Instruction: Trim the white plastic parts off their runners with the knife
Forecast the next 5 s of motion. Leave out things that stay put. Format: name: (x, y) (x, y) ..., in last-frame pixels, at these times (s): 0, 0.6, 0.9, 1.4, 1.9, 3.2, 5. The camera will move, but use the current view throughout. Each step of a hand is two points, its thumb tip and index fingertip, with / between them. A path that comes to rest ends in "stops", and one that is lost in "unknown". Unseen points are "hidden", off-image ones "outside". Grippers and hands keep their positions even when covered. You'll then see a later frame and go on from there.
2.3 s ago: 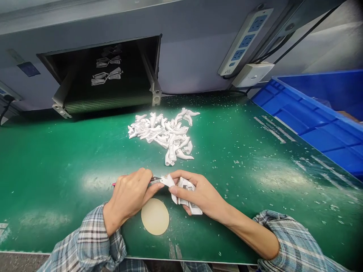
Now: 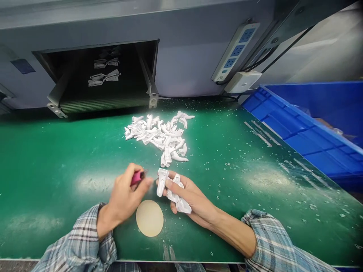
pink-handled knife: (138, 177) (142, 177) (151, 179) (151, 183) (153, 186) (132, 158) (139, 188)
bunch of white plastic parts: (175, 192) (173, 197) (176, 193) (176, 197) (174, 198) (185, 204) hidden
white plastic trigger part: hidden hidden hidden hidden hidden (166, 159) (154, 181)
left hand: (148, 176)/(143, 176) (148, 176)/(155, 171) (147, 180)/(148, 186) (165, 199)/(151, 189) (166, 199)/(152, 192) (160, 159)/(166, 159) (150, 191)/(149, 187)
right hand: (164, 180)/(157, 176) (163, 183)/(155, 181) (167, 176)/(163, 183) (165, 181)/(161, 188) (165, 183)/(162, 190) (173, 185)/(168, 183) outside

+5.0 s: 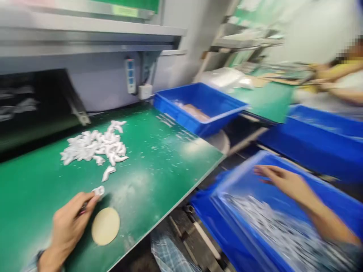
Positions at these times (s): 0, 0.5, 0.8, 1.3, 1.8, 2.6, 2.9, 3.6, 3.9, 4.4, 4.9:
pink-handled knife: (84, 207) (84, 203) (87, 194) (92, 205) (95, 202) (85, 199) (86, 199) (86, 200) (91, 191) (95, 194) (84, 190)
white plastic trigger part: (99, 191) (96, 183) (101, 183) (101, 193) (102, 193) (100, 188) (100, 189) (100, 189) (98, 182) (99, 182) (97, 188)
left hand: (96, 202)/(96, 199) (94, 191)/(96, 190) (98, 195)/(92, 197) (102, 198)/(93, 211) (101, 199)/(97, 214) (93, 193)/(87, 201) (94, 192)/(88, 203) (94, 194)/(90, 205) (89, 193)/(96, 193) (95, 195)/(101, 189) (81, 192)/(82, 188)
right hand: (254, 164)/(249, 168) (100, 192)/(95, 183) (103, 183)/(94, 183) (102, 189)/(92, 190) (104, 191)/(92, 191) (95, 190)/(99, 185) (95, 191)/(99, 186) (96, 189)/(98, 186) (98, 176)/(95, 183) (99, 176)/(93, 176) (97, 181)/(93, 189)

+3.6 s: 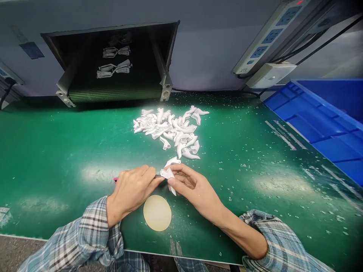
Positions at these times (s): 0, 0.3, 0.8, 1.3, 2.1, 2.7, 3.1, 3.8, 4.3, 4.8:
pink-handled knife: (150, 177) (158, 173) (160, 177) (154, 169) (144, 169) (155, 173) (154, 180) (154, 168) (151, 176) (160, 185)
white plastic trigger part: (169, 178) (174, 173) (175, 173) (171, 178) (166, 176) (167, 176) (169, 180) (212, 162) (192, 171) (194, 185)
white plastic trigger part: (172, 161) (172, 161) (172, 161) (172, 161) (172, 161) (172, 161) (172, 161) (172, 161) (169, 165) (174, 181)
left hand: (161, 178)/(150, 183) (158, 175)/(161, 177) (162, 180)/(165, 176) (152, 170)/(152, 165) (151, 167)/(157, 160) (168, 188)/(156, 177) (172, 192)/(155, 185) (161, 170)/(159, 168) (161, 169)/(159, 173) (171, 186)/(158, 191)
right hand: (168, 178)/(165, 172) (178, 167)/(168, 170) (178, 167)/(167, 161) (174, 171)/(165, 175) (170, 177)/(161, 173) (172, 174)/(161, 171) (173, 178)/(162, 173) (206, 149)/(203, 162) (174, 169)/(169, 161) (177, 180)/(171, 174)

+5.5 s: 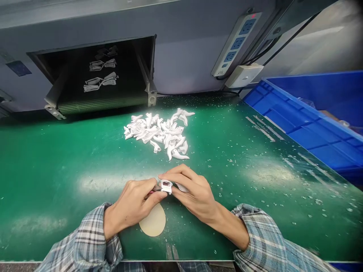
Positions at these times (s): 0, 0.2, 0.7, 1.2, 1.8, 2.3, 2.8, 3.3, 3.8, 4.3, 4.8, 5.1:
pink-handled knife: (152, 191) (151, 192) (142, 183) (143, 180) (141, 182) (151, 177) (154, 181) (150, 177) (139, 179) (145, 172) (148, 176) (149, 182)
white plastic trigger part: (181, 187) (181, 188) (175, 187) (177, 181) (179, 183) (178, 186) (178, 187) (176, 190) (174, 193) (171, 194) (171, 194) (173, 190)
white plastic trigger part: (166, 186) (166, 186) (160, 182) (166, 182) (165, 184) (166, 174) (165, 174) (163, 175) (157, 174) (159, 177) (159, 177) (161, 180)
left hand: (162, 190)/(149, 198) (162, 190)/(150, 198) (153, 179)/(154, 178) (157, 182)/(143, 185) (158, 183)/(144, 187) (151, 178)/(154, 181) (155, 182)/(158, 181) (151, 177)/(150, 175) (152, 176)/(151, 174) (141, 170)/(144, 175) (161, 190)/(148, 182) (162, 192)/(146, 189)
right hand: (168, 182)/(161, 178) (167, 182)/(162, 178) (157, 188)/(158, 179) (162, 178)/(165, 181) (160, 181)/(166, 182) (169, 166)/(161, 174) (168, 166)/(159, 173) (165, 169)/(156, 176) (163, 176)/(153, 170) (162, 175)/(153, 176) (163, 175)/(155, 179) (164, 178)/(156, 178)

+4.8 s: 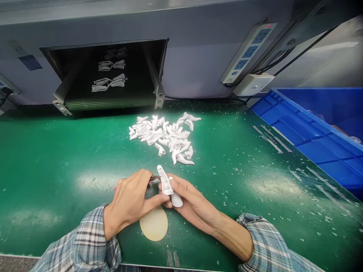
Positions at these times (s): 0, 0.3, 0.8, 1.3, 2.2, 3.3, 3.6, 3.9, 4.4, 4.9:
pink-handled knife: (153, 178) (153, 184) (146, 193) (128, 160) (154, 191) (155, 196) (147, 189) (151, 181) (148, 184) (147, 185)
white plastic trigger part: (176, 199) (179, 195) (179, 194) (189, 193) (193, 190) (191, 193) (183, 190) (186, 185) stops
white plastic trigger part: (164, 181) (166, 183) (165, 184) (186, 181) (183, 188) (181, 191) (175, 192) (178, 188) stops
white plastic trigger part: (161, 149) (161, 149) (161, 149) (163, 149) (173, 189) (171, 189) (165, 185) (171, 186) (171, 189) (169, 189)
left hand: (166, 193)/(152, 185) (167, 196)/(149, 191) (162, 194)/(145, 203) (157, 158)/(164, 151) (164, 192)/(156, 197) (165, 194)/(151, 202) (159, 186)/(158, 185) (157, 185)/(156, 178) (162, 188)/(146, 187) (161, 187)/(145, 189)
right hand: (169, 179)/(160, 182) (170, 181)/(161, 181) (170, 181)/(160, 178) (179, 170)/(174, 175) (171, 186)/(170, 181) (170, 188)/(169, 184) (162, 193)/(163, 182) (167, 181)/(162, 180) (166, 181)/(166, 185) (166, 182)/(166, 185)

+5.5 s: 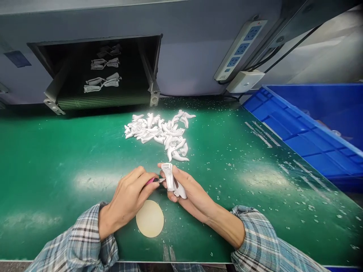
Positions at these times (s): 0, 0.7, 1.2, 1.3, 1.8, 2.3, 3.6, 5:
pink-handled knife: (153, 181) (153, 181) (145, 185) (135, 177) (147, 172) (148, 177) (157, 154) (148, 191)
white plastic trigger part: (181, 192) (180, 194) (177, 197) (177, 199) (179, 196) (179, 198) (176, 210) (186, 191)
white plastic trigger part: (176, 190) (174, 192) (168, 189) (167, 190) (168, 192) (169, 194) (168, 208) (178, 189)
white plastic trigger part: (168, 176) (167, 179) (160, 173) (154, 173) (161, 176) (160, 178) (171, 195) (179, 192)
white plastic trigger part: (170, 153) (170, 153) (170, 153) (170, 153) (170, 153) (170, 153) (170, 153) (164, 189)
left hand: (155, 182)/(158, 181) (155, 183)/(155, 179) (154, 181)/(148, 179) (150, 175)/(148, 173) (144, 174)/(145, 180) (161, 190)/(148, 181) (163, 155)/(162, 153) (160, 194)/(154, 195)
right hand: (171, 165)/(159, 168) (170, 168)/(157, 173) (165, 174)/(156, 169) (164, 176)/(154, 169) (163, 176)/(155, 175) (164, 177)/(155, 176) (161, 197)/(152, 192) (165, 186)/(162, 181)

